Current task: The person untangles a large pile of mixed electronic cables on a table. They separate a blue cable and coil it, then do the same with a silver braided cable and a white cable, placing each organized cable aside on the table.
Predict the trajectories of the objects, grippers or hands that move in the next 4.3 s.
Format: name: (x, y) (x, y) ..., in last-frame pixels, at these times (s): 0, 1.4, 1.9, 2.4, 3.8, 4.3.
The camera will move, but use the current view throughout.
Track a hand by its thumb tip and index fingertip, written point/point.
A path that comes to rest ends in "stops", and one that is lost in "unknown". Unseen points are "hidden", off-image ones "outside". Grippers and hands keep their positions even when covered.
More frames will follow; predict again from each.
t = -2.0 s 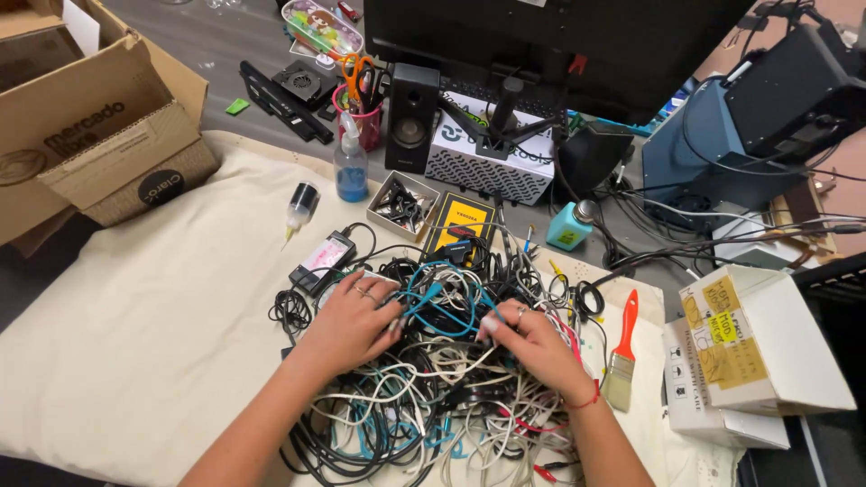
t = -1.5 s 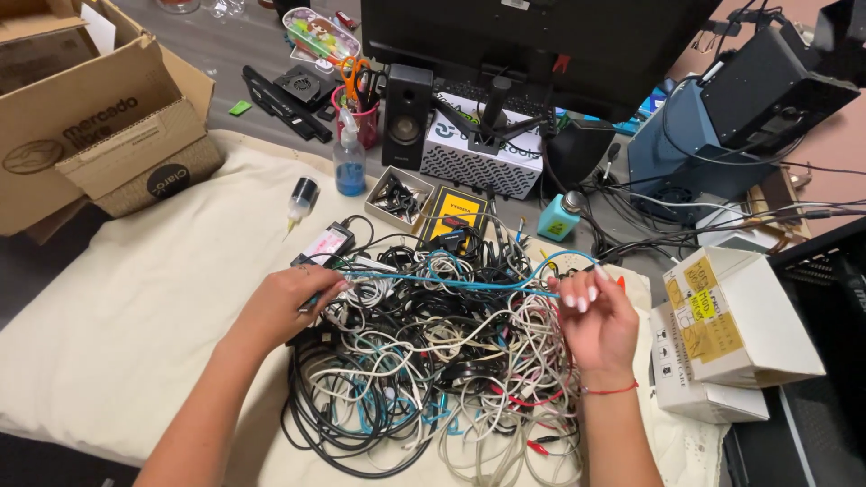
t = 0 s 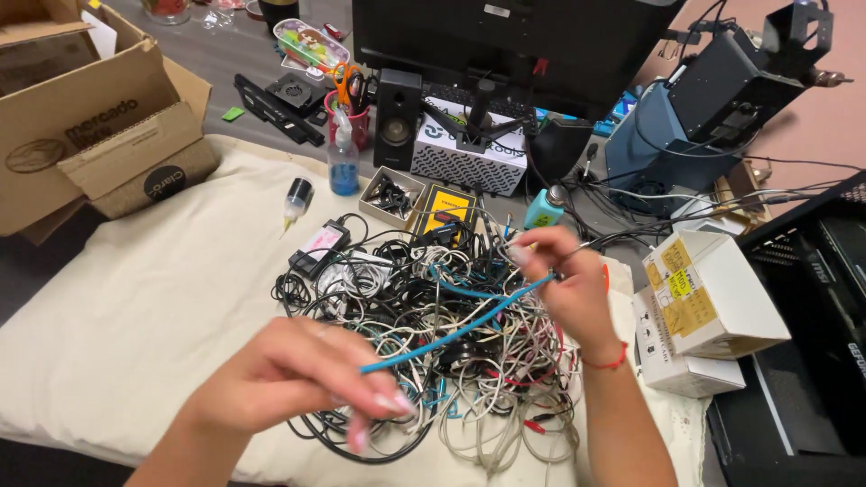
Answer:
blue cable: (467, 325) (568, 278) (623, 423) (469, 315) (442, 346) (444, 312)
left hand: (354, 392)/(387, 399) (268, 353)/(290, 352) (297, 399)/(300, 413) (406, 351)/(415, 346) (428, 363)/(437, 378) (474, 339)/(490, 306)

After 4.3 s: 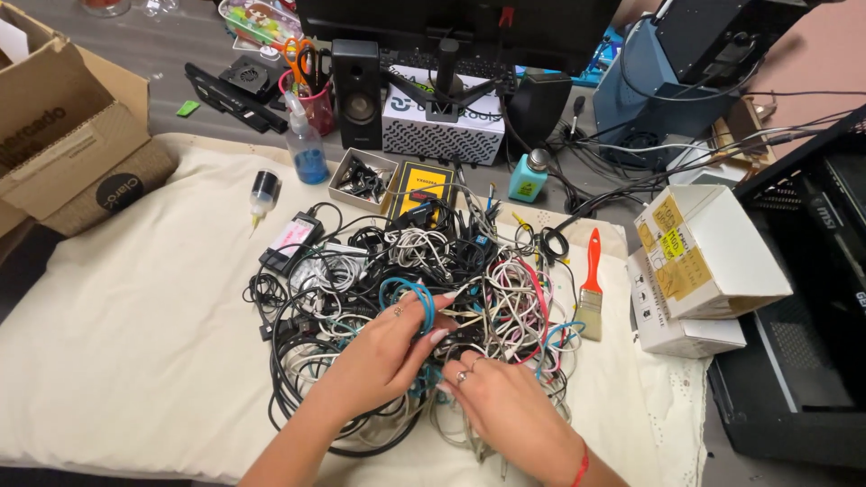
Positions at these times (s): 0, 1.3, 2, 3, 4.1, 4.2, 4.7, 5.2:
blue cable: (409, 306) (365, 325) (407, 329) (428, 344) (425, 376) (428, 369) (418, 339) (430, 343)
left hand: (436, 335)/(452, 298) (317, 330)/(335, 329) (426, 353)/(429, 357) (404, 355)/(422, 362) (385, 378)/(412, 378) (392, 377)/(414, 377) (389, 352)/(406, 336) (408, 365)/(429, 356)
right hand: (443, 387)/(457, 387) (487, 333)/(487, 321) (452, 393)/(443, 386) (438, 346)/(440, 360) (522, 301)/(514, 310) (491, 306)/(483, 321) (461, 321)/(410, 347) (437, 351)/(473, 288)

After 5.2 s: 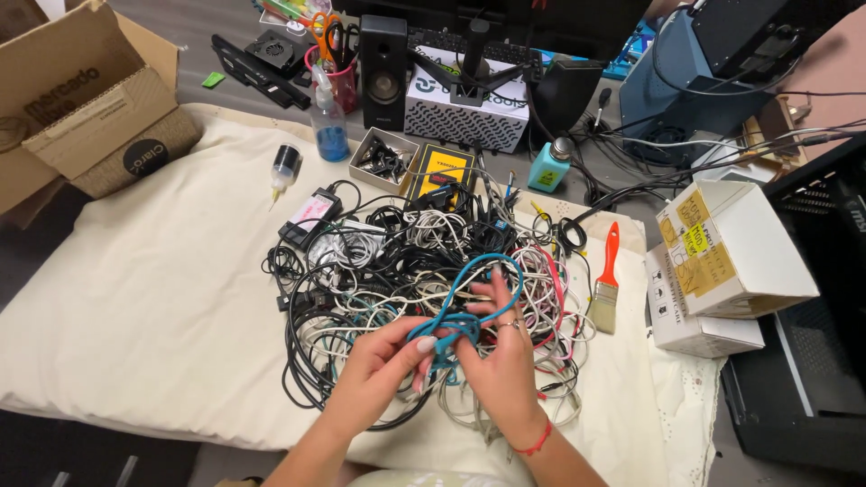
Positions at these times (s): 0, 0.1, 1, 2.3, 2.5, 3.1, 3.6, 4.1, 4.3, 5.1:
blue cable: (451, 322) (453, 322) (408, 312) (413, 306) (420, 311) (454, 322) (446, 325) (441, 318) (446, 306) (440, 319)
left hand: (429, 341)/(450, 334) (432, 341)/(449, 337) (378, 305)/(392, 308) (391, 308)/(409, 305) (391, 314)/(407, 317) (418, 326)/(427, 318) (411, 322)/(420, 309) (403, 318)/(409, 304) (417, 324)/(406, 286) (429, 328)/(435, 316)
right hand: (456, 331)/(496, 270) (462, 327)/(524, 283) (617, 323)/(584, 336) (474, 338)/(482, 321) (479, 337)/(473, 319) (499, 317)/(486, 304) (470, 325)/(444, 337) (454, 338)/(444, 322) (466, 311)/(446, 313) (459, 334)/(461, 298)

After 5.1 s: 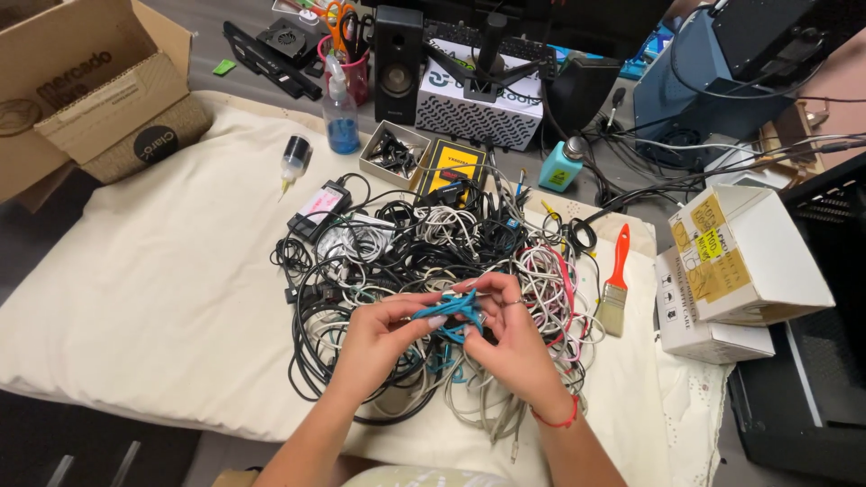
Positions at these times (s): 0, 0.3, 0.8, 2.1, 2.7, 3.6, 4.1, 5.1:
blue cable: (451, 314) (453, 313) (445, 304) (433, 307) (426, 313) (448, 349) (439, 331) (431, 341)
left hand: (439, 323)/(445, 311) (437, 319)/(439, 321) (426, 309)/(434, 305) (410, 306)/(430, 310) (394, 311)/(408, 316) (432, 336)/(439, 306) (423, 318)/(418, 298) (416, 325)/(412, 304)
right hand: (468, 329)/(473, 293) (473, 328)/(486, 292) (467, 305)/(493, 316) (474, 313)/(469, 302) (467, 318)/(469, 312) (479, 316)/(469, 311) (480, 316)/(462, 307) (467, 355)/(455, 319)

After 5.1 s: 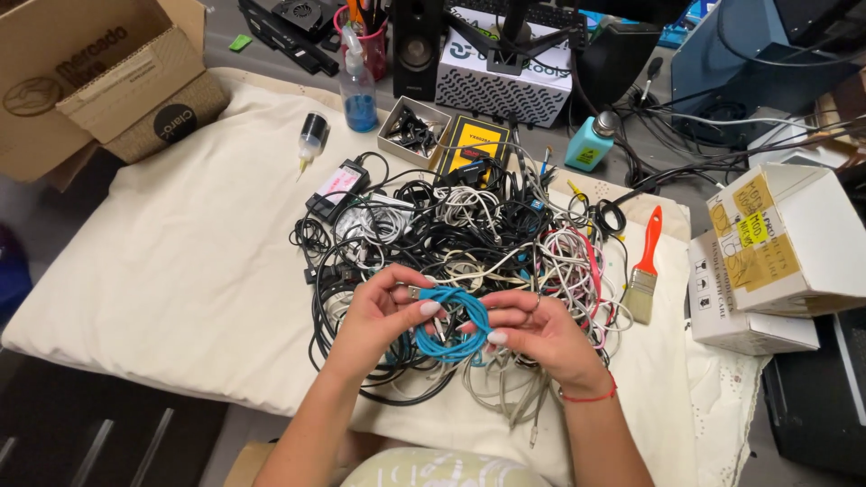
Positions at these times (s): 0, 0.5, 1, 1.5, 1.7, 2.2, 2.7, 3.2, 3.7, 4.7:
blue cable: (451, 323) (399, 321) (283, 282) (198, 196) (198, 192) (218, 191) stops
silver braided cable: (364, 222) (364, 222) (364, 222) (364, 222) (364, 222) (364, 222) (365, 215) (366, 225) (358, 224) (323, 237)
left hand: (436, 308)/(432, 286) (380, 316)/(386, 308) (245, 287)/(247, 280) (175, 194)/(172, 199) (166, 187)/(166, 193) (246, 223)/(218, 205) (408, 229)/(407, 213) (361, 241)/(375, 233) (342, 217)/(354, 205) (291, 210)/(288, 201)
right hand: (487, 340)/(476, 303) (413, 320)/(411, 284) (385, 297)/(377, 277) (457, 290)/(450, 280) (473, 281)/(468, 271) (488, 273)/(484, 266) (597, 326)/(596, 317) (665, 356)/(663, 349) (639, 330)/(640, 319) (418, 251)/(423, 248)

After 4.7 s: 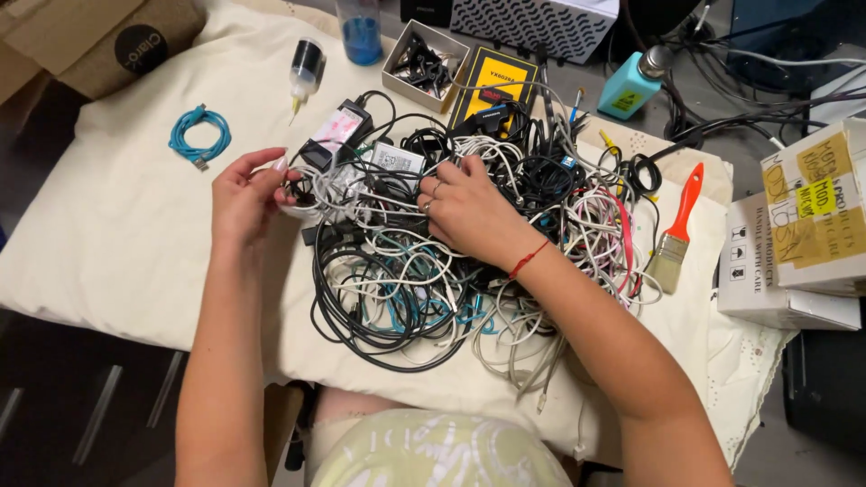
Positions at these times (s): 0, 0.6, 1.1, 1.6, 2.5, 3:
silver braided cable: (322, 193) (347, 216) (344, 196) (344, 196) (329, 175) (278, 180)
left hand: (284, 164)/(280, 153) (331, 229)/(313, 218) (355, 237)/(305, 165) (439, 253)/(436, 236) (389, 294)/(393, 203) (302, 206)/(304, 179)
right hand: (430, 216)/(435, 214) (457, 137)/(464, 145) (486, 182)/(463, 150) (480, 259)/(487, 249) (563, 267)/(563, 269) (556, 280)/(548, 256)

